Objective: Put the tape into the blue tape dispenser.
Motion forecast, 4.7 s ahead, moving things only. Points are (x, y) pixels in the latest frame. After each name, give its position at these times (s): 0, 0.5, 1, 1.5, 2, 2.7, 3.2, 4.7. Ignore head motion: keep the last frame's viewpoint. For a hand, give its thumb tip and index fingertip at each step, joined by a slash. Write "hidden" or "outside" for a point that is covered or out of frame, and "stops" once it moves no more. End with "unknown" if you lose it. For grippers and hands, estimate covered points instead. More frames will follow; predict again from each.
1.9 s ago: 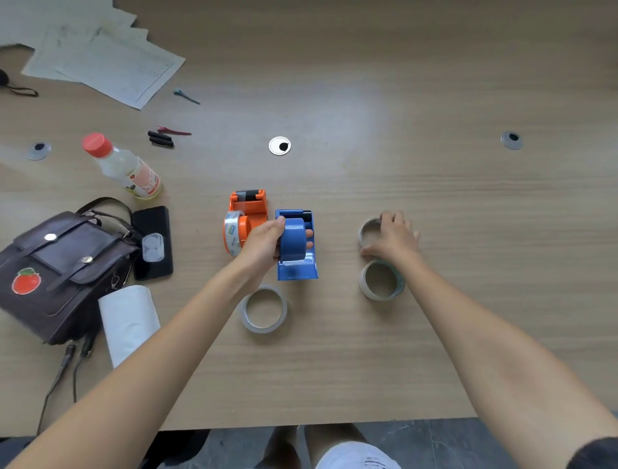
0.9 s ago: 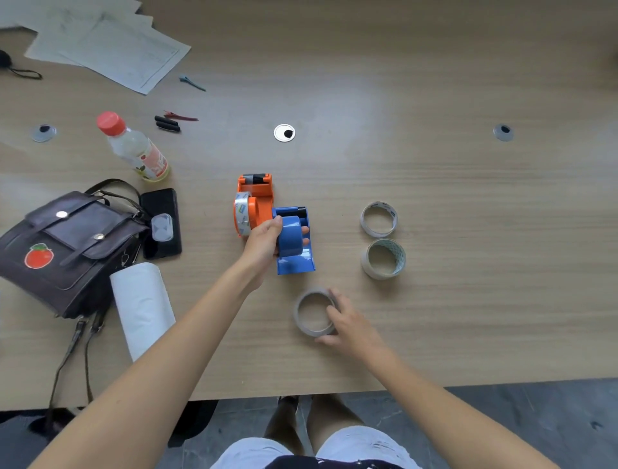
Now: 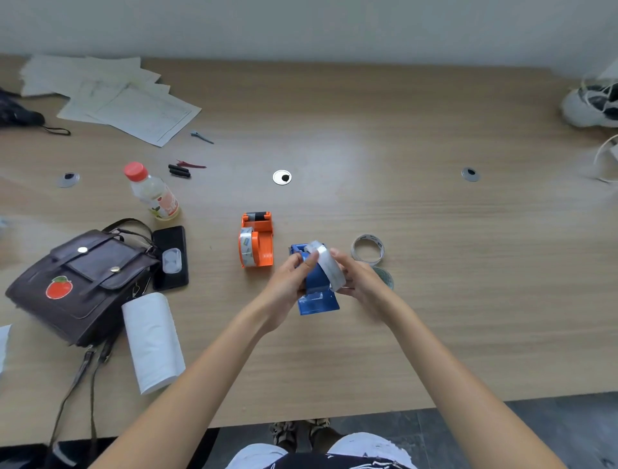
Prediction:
blue tape dispenser: (313, 280) (316, 289) (328, 292) (327, 300) (323, 307) (319, 306) (320, 302) (322, 310)
clear tape roll: (326, 265) (328, 277) (319, 283) (319, 290) (314, 294) (309, 295) (299, 298) (293, 314)
left hand: (318, 254)/(326, 256) (331, 280)/(323, 262) (337, 285)/(332, 266) (337, 290)/(336, 271) (327, 271)/(330, 272) (320, 275)/(324, 279) (307, 275)/(308, 287) (306, 281)/(314, 299)
right hand: (327, 253)/(318, 270) (332, 262)/(319, 267) (323, 271)/(313, 282) (314, 259)/(314, 277) (317, 264)/(319, 266) (319, 241)/(323, 249) (334, 240)/(335, 246) (344, 233)/(350, 252)

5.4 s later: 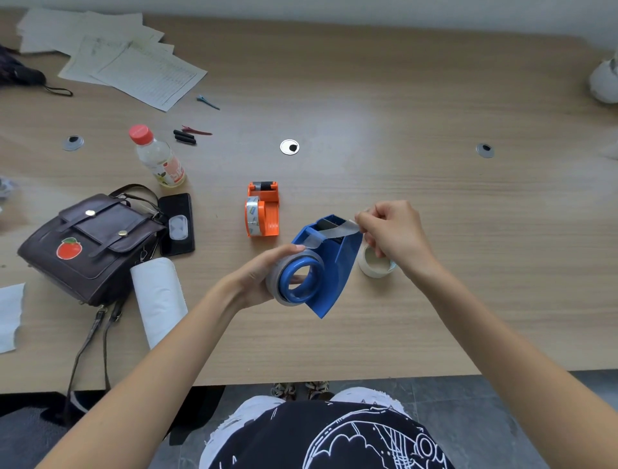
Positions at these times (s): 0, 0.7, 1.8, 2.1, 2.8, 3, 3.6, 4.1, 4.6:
blue tape dispenser: (323, 264) (322, 271) (318, 274) (314, 275) (310, 278) (311, 283) (310, 288) (315, 289) (309, 295)
clear tape roll: (295, 277) (296, 284) (292, 287) (291, 287) (288, 290) (290, 292) (286, 299) (289, 300) (284, 306)
left hand: (308, 251)/(315, 255) (307, 256)/(312, 264) (302, 259)/(308, 267) (301, 259)/(307, 268) (299, 262)/(304, 271) (302, 265)/(306, 274) (300, 273)/(302, 282) (303, 274)/(308, 283) (299, 278)/(302, 289)
right hand: (364, 221)/(364, 235) (354, 225)/(363, 240) (342, 234)/(347, 242) (332, 255)/(340, 262) (327, 242)/(332, 252) (324, 236)/(330, 246) (325, 229)/(335, 238) (332, 226)/(333, 238) (319, 229)/(328, 242)

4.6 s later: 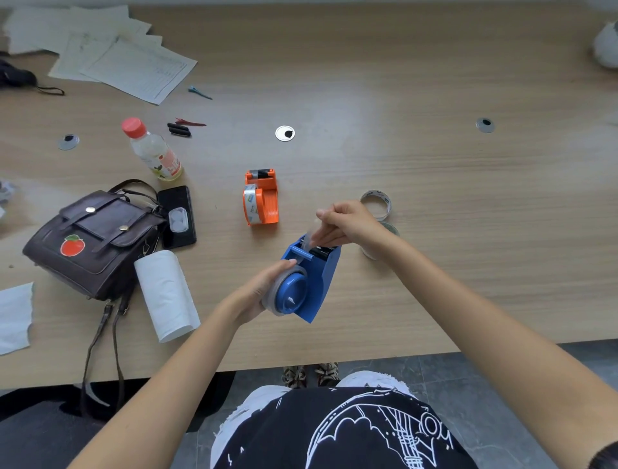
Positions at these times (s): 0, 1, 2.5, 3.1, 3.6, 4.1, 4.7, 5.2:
blue tape dispenser: (310, 278) (313, 286) (314, 295) (312, 292) (317, 291) (316, 292) (303, 275) (300, 273)
clear tape roll: (286, 289) (289, 300) (295, 308) (295, 308) (297, 308) (295, 309) (282, 292) (280, 288)
left hand: (300, 261)/(304, 272) (301, 268)/(304, 284) (305, 275)/(303, 287) (309, 275)/(296, 291) (308, 277)/(292, 292) (306, 278)/(302, 294) (292, 260)/(295, 276) (292, 257)/(293, 272)
right hand: (317, 211)/(326, 223) (345, 205)/(334, 230) (315, 266)/(314, 266) (314, 255)/(316, 262) (318, 246)/(319, 255) (313, 246)/(319, 250) (298, 231)/(311, 223) (298, 224)/(320, 213)

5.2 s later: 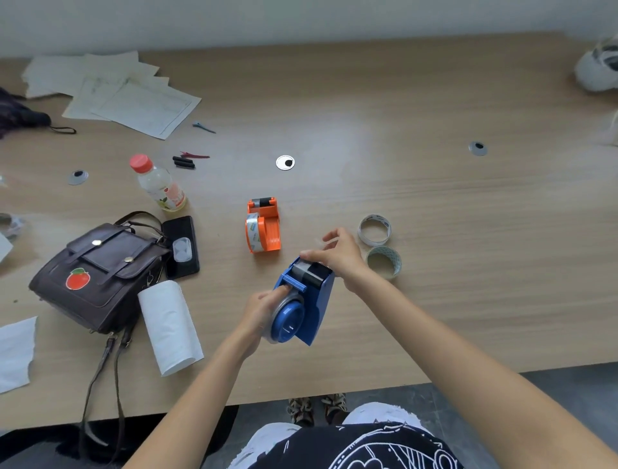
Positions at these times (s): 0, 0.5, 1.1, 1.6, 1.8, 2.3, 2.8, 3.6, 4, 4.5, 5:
blue tape dispenser: (303, 301) (295, 281) (299, 286) (303, 289) (306, 289) (307, 281) (311, 269) (314, 232) (313, 218) (311, 218) (307, 215)
clear tape roll: (283, 317) (277, 298) (280, 304) (284, 306) (286, 306) (287, 299) (293, 288) (299, 246) (304, 230) (305, 229) (302, 224)
left hand: (295, 285)/(295, 300) (285, 267)/(287, 280) (292, 272)/(292, 285) (294, 274)/(294, 287) (296, 275)/(297, 289) (295, 266)/(298, 280) (298, 255)/(302, 268) (299, 215)/(302, 228) (288, 195)/(303, 207) (293, 202)/(307, 215) (289, 195)/(301, 215)
right hand: (299, 252)/(321, 240) (313, 241)/(315, 236) (306, 244)/(311, 248) (311, 252)/(315, 252) (316, 255)/(313, 255) (311, 247)/(312, 245) (312, 243)/(303, 248) (324, 225)/(317, 221) (323, 208)/(316, 219) (326, 207)/(317, 219) (321, 209)/(322, 215)

